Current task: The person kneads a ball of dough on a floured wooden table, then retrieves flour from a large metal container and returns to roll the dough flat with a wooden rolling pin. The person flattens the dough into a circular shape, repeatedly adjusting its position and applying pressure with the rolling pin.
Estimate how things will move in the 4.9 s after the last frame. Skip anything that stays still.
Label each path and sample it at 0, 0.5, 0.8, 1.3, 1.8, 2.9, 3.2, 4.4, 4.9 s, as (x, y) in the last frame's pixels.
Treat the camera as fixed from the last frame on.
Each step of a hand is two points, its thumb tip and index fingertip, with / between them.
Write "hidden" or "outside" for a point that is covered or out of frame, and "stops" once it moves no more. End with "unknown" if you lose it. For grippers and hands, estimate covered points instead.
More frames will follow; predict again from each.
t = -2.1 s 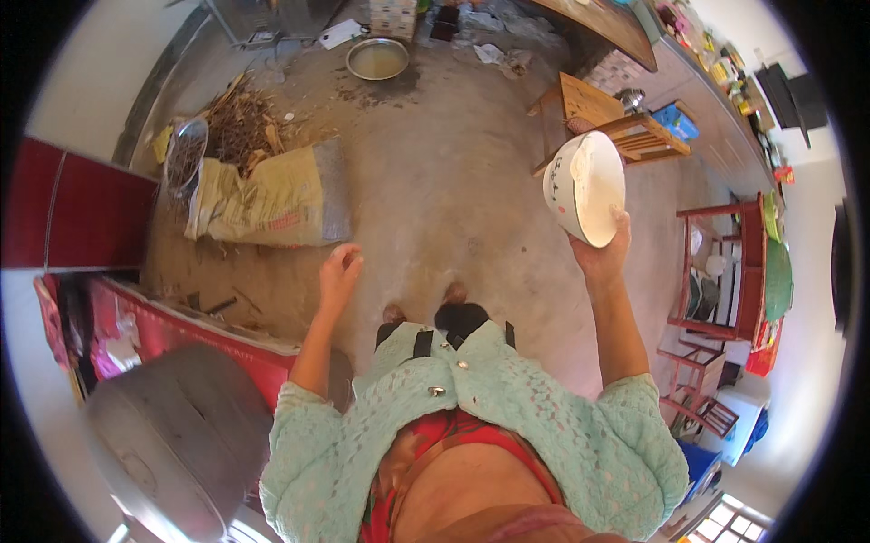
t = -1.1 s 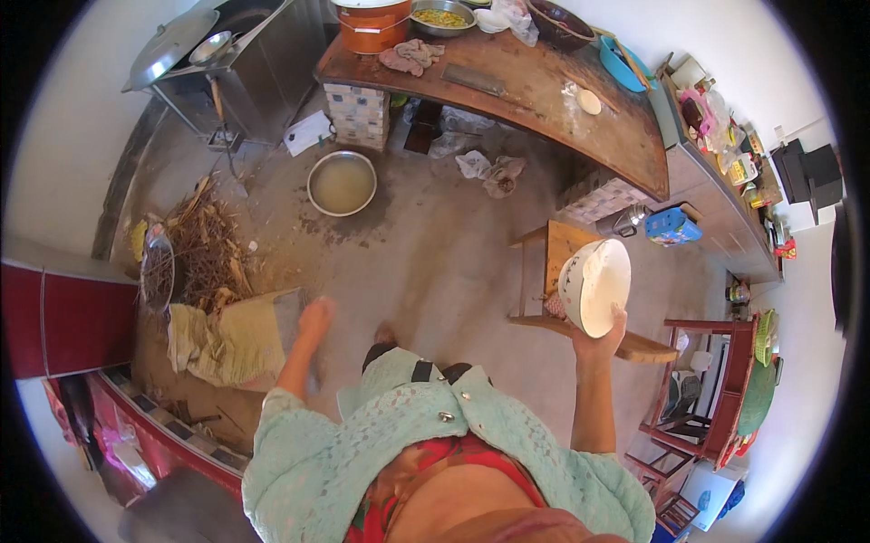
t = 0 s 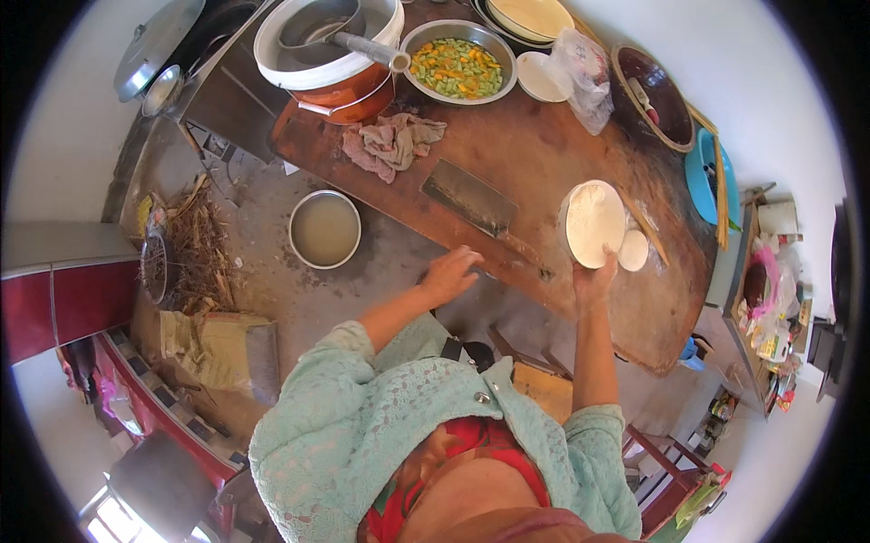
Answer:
white bowl of flour: (594, 224) (572, 155) (570, 148) (563, 145) stops
wooden rolling pin: (644, 228) (644, 228) (644, 228) (644, 228) (644, 228) (640, 213) (637, 214) (651, 233) (660, 243)
left hand: (473, 278)/(478, 260) (504, 271)/(515, 242) (500, 265)/(501, 240) (491, 243)/(486, 221) (542, 247)/(542, 225) (531, 252)/(535, 226) (534, 252)/(536, 226) (575, 245)/(573, 226) (627, 252)/(626, 232)
right hand: (605, 244)/(602, 226) (577, 178)/(574, 170) (573, 173)/(572, 165) (577, 182)/(576, 179) (645, 263)/(657, 252) (640, 261)/(650, 254) (639, 264)/(649, 256) (654, 285)/(663, 280) (657, 283)/(664, 279)

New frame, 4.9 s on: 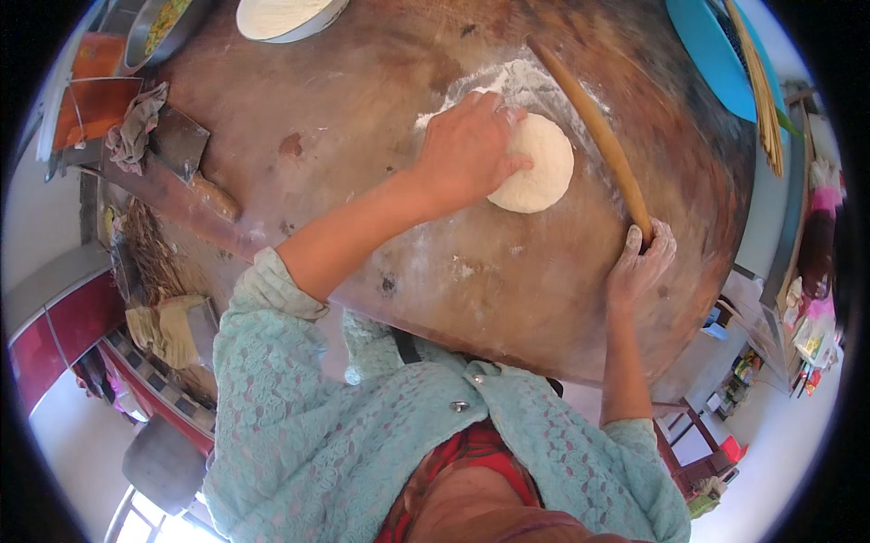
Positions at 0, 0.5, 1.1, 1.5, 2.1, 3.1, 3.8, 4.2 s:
wooden rolling pin: (602, 136) (577, 202) (494, 291) (516, 179) (510, 182) (501, 242) (508, 183) (491, 242)
round piece of dough: (530, 163) (530, 248) (529, 237) (538, 203) (539, 200) (540, 191) (546, 188) (542, 221)
left hand: (525, 166)/(518, 119) (493, 222)/(486, 180) (471, 216)/(458, 167) (484, 101)/(459, 56) (470, 112)/(438, 62) (490, 231)/(462, 181) (469, 128)/(428, 85) (482, 180)/(450, 131)
right hand: (635, 227)/(652, 219) (628, 234)/(646, 219) (577, 267)/(596, 233) (599, 141)/(610, 106) (586, 129)/(592, 92) (558, 162)/(571, 158) (585, 114)/(600, 80) (593, 184)/(600, 139)

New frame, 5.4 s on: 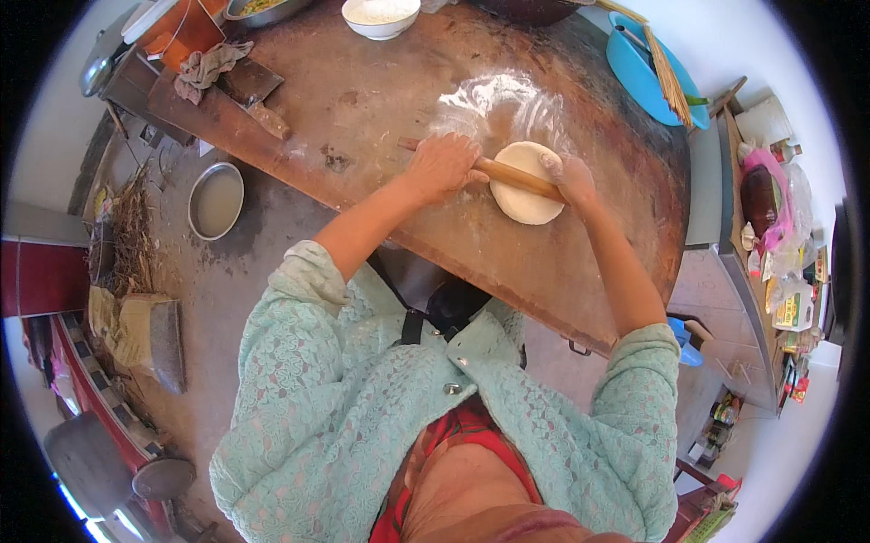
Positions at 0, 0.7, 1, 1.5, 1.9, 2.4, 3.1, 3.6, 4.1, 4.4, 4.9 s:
wooden rolling pin: (500, 171) (511, 162) (499, 195) (505, 186) (516, 139) (496, 198) (496, 203) (500, 162) (508, 144) (501, 171) (501, 207)
round piece of dough: (527, 183) (528, 187) (529, 193) (531, 192) (535, 182) (525, 204) (523, 202) (523, 192) (525, 194) (526, 190) (531, 209)
left hand: (483, 183)/(470, 158) (495, 117)/(471, 90) (498, 181)/(489, 141) (498, 167)/(490, 132) (505, 97)/(490, 70) (488, 207)/(475, 181) (481, 189)/(469, 151) (484, 131)/(464, 97) (498, 97)/(479, 65) (489, 173)/(473, 143) (504, 198)/(499, 153)
right hand: (542, 160)/(551, 157) (560, 141)/(568, 124) (558, 204)/(571, 173) (563, 185)/(574, 156) (556, 124)/(560, 106) (554, 200)/(564, 190) (556, 218)/(570, 189) (556, 153)/(569, 130) (557, 130)/(564, 109) (532, 162)/(535, 147) (556, 224)/(576, 194)

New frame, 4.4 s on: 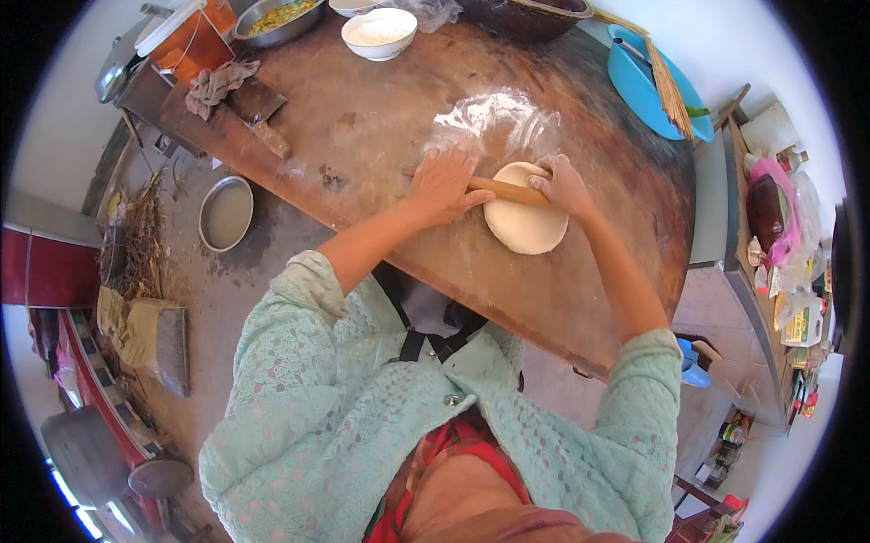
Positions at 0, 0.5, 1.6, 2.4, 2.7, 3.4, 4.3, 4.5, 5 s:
wooden rolling pin: (500, 190) (498, 226) (498, 221) (506, 194) (511, 165) (503, 220) (510, 177) (502, 217) (517, 168)
round piece of dough: (526, 209) (528, 229) (528, 224) (526, 217) (528, 210) (530, 229) (528, 218) (526, 225) (530, 213)
left hand: (487, 192)/(472, 162) (500, 217)/(495, 171) (488, 195)/(478, 155) (492, 158)/(480, 125) (492, 118)/(474, 93) (503, 210)/(498, 165) (490, 134)/(476, 104) (481, 204)/(473, 167) (503, 114)/(486, 85)
right hand: (533, 181)/(536, 165) (555, 244)/(575, 213) (560, 236)/(577, 206) (564, 198)/(569, 171) (551, 156)/(553, 136) (563, 241)/(587, 214) (570, 165)/(582, 142) (560, 244)/(571, 215) (574, 168)/(588, 145)

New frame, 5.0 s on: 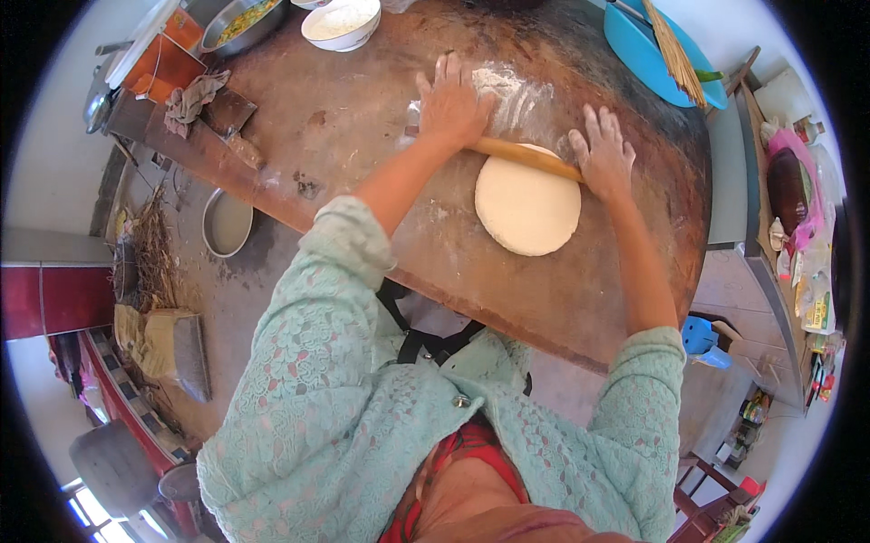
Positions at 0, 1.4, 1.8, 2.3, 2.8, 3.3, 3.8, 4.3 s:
wooden rolling pin: (510, 152) (496, 230) (484, 231) (479, 234) (501, 175) (506, 171) (496, 198) (503, 198)
round piece of dough: (527, 201) (524, 223) (514, 241) (511, 239) (517, 223) (517, 224) (514, 226) (524, 210)
left hand: (488, 94)/(466, 63) (448, 227)/(454, 206) (459, 232)/(454, 191) (448, 228)/(438, 183) (475, 127)/(456, 93) (486, 112)/(466, 79) (473, 170)/(458, 132) (471, 190)/(460, 152)
right hand: (574, 148)/(588, 121) (548, 187)/(549, 190) (556, 245)/(571, 207) (548, 248)/(565, 214) (571, 153)/(589, 130) (572, 154)/(587, 129) (557, 198)/(564, 166) (527, 176)/(533, 160)

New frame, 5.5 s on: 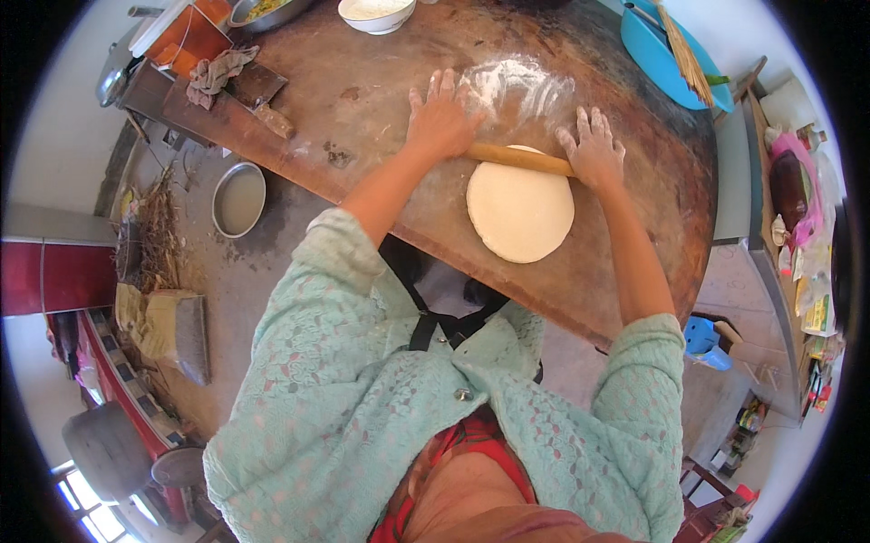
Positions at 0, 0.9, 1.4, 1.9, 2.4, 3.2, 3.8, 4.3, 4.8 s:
wooden rolling pin: (506, 156) (500, 204) (510, 155) (514, 208) (513, 196) (517, 172) (514, 170) (514, 188) (522, 146)
round piece of dough: (521, 205) (522, 210) (527, 196) (529, 202) (530, 215) (532, 207) (531, 203) (532, 196) (538, 188)
left hand: (480, 112)/(469, 84) (481, 187)/(472, 148) (495, 118)/(473, 86) (465, 213)/(460, 183) (498, 178)/(493, 134) (493, 126)/(481, 93) (494, 133)/(486, 99) (490, 165)/(483, 130) (498, 108)/(481, 83)
right hand: (565, 128)/(583, 108) (562, 230)/(578, 195) (547, 144)/(549, 126) (554, 154)/(555, 157) (576, 203)/(594, 176) (581, 156)/(593, 132) (576, 171)/(584, 145) (571, 203)/(586, 171) (554, 132)/(563, 112)

